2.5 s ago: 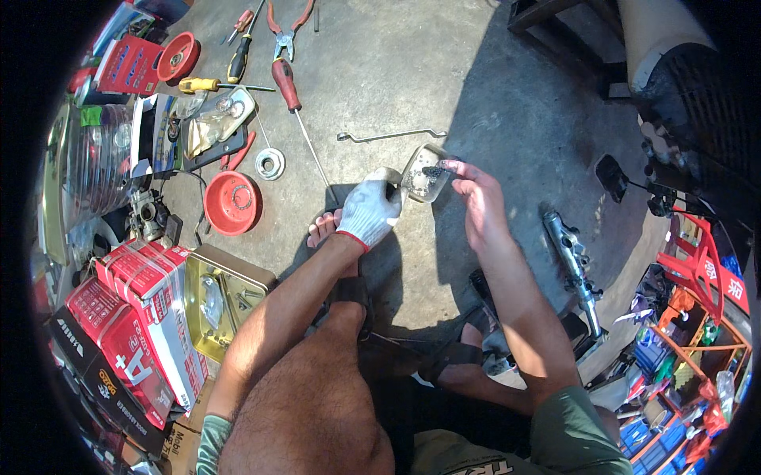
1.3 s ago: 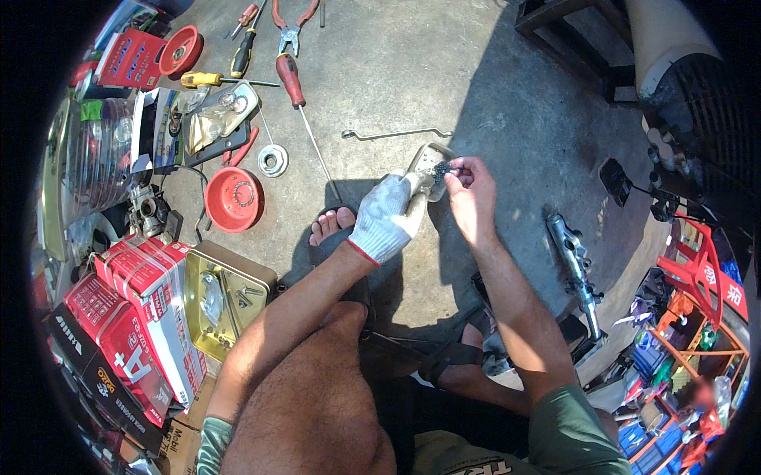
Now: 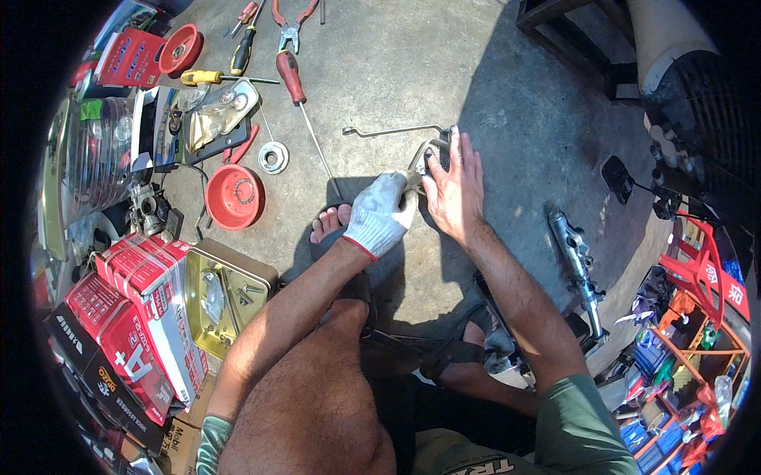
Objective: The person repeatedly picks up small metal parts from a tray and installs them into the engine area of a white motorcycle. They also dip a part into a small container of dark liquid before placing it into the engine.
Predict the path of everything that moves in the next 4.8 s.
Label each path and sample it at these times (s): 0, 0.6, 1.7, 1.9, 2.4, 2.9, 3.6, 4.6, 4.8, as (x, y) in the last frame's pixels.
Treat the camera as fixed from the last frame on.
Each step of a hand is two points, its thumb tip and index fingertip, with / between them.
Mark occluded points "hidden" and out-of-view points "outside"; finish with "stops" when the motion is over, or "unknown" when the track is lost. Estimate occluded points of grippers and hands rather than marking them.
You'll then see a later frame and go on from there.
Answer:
small rectangular parts tray: (427, 165) (425, 164) (429, 170) (430, 168) (451, 188) stops
clump of greasy ball bearings: hidden hidden (452, 166) (476, 168) (725, 269) hidden hidden hidden hidden
left hand: (413, 194)/(403, 186) (411, 194)/(402, 185) (401, 191)/(399, 183) (400, 186)/(406, 168) (345, 154)/(359, 131) outside outside/(508, 471) outside/(520, 467) outside/(519, 469)
right hand: (425, 181)/(432, 152) (424, 182)/(431, 154) (464, 184)/(450, 161) (487, 190)/(474, 162) (722, 282)/(729, 254) unknown

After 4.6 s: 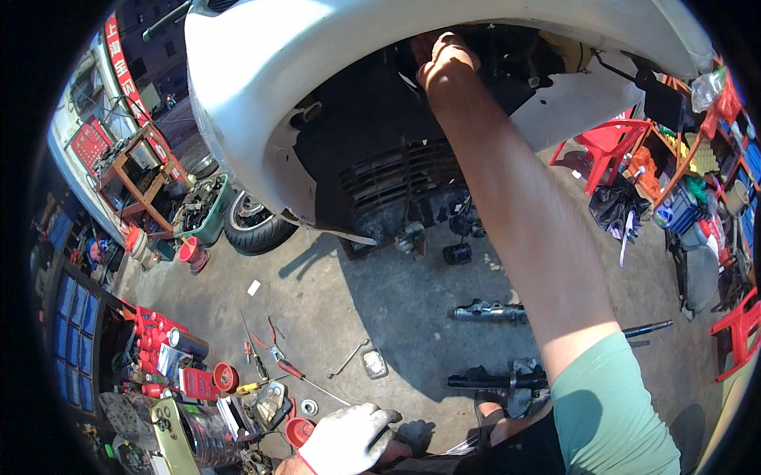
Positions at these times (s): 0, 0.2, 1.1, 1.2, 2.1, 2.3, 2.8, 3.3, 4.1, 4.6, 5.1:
left hand: (388, 435)/(392, 420) (387, 436)/(392, 421) (393, 439)/(397, 422) (395, 441)/(397, 423) (388, 436)/(393, 422) (387, 437)/(393, 421) (389, 439)/(394, 423) (384, 456)/(391, 449) stops
right hand: (457, 33)/(430, 30) (460, 34)/(434, 32) (449, 26)/(443, 23) (447, 27)/(440, 23) (448, 35)/(438, 33) (447, 34)/(438, 32) (449, 28)/(440, 28) (445, 20)/(439, 23) (452, 21)/(448, 26) stops

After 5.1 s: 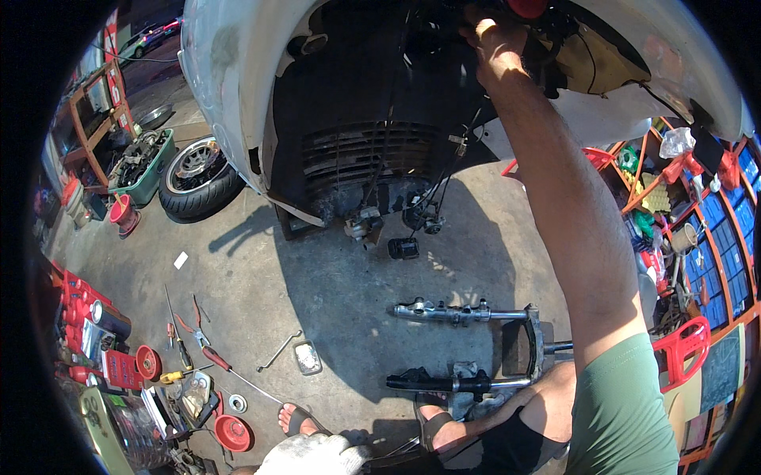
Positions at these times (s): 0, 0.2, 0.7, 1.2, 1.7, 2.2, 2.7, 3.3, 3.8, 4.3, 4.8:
right hand: (473, 10)/(468, 14) (472, 11)/(466, 16) (470, 11)/(466, 17) (457, 9)/(460, 18) (485, 26)/(488, 22) (464, 13)/(462, 19) (467, 11)/(461, 20) (463, 16)/(464, 23) (471, 18)/(473, 18) (478, 26)/(474, 20) (465, 16)/(473, 11)

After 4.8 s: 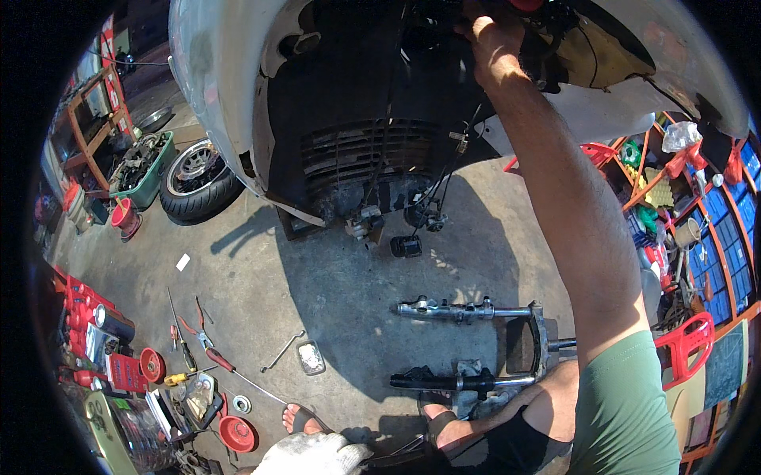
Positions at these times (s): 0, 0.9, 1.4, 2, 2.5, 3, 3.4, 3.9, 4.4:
clump of greasy ball bearings: hidden hidden hidden hidden hidden (408, 24) outside outside outside
left hand: (357, 470)/(357, 459) (317, 464)/(316, 457) (317, 464)/(314, 457) (313, 466)/(308, 459) (320, 446)/(314, 426) (257, 416)/(255, 404) (241, 415)/(231, 405) (232, 413)/(224, 408) (222, 416)/(218, 407)
right hand: (465, 12)/(474, 6) (503, 63)/(491, 16) (489, 57)/(485, 7) (483, 61)/(478, 10) (438, 71)/(457, 52) (436, 46)/(411, 36) (429, 3)/outside outside outside

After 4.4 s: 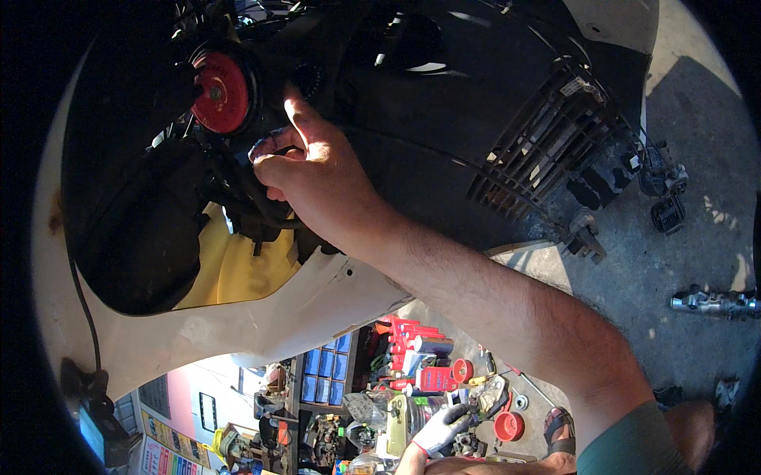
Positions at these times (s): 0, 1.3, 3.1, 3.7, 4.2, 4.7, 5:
clump of greasy ball bearings: (258, 150) (275, 136) hidden hidden hidden hidden hidden
left hand: (468, 418)/(473, 411) (470, 417)/(471, 410) (485, 441)/(497, 435) (482, 440)/(491, 430) (485, 436)/(495, 426) stops
right hand: (259, 171)/(293, 98) (276, 146)/(300, 85) unknown

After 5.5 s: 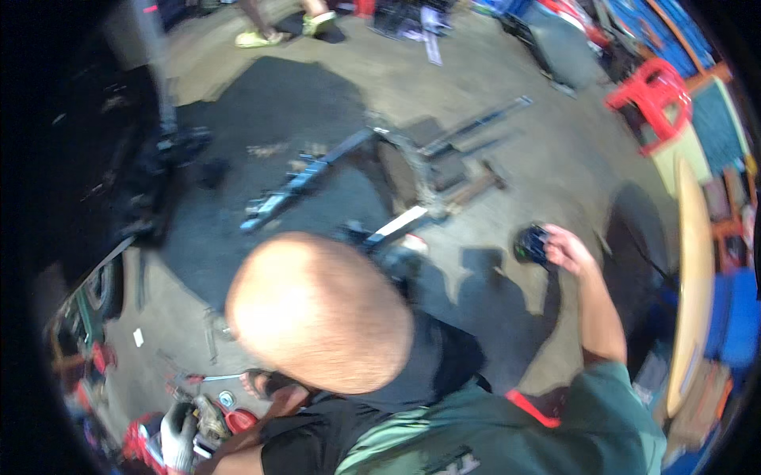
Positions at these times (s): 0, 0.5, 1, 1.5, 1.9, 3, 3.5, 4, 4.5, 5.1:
left hand: (190, 415)/(192, 405) (198, 409)/(199, 397) (189, 398)/(190, 388) (186, 411)/(185, 404) (187, 417)/(188, 414) stops
right hand: (550, 239)/(543, 227) (196, 96)/(180, 83) unknown

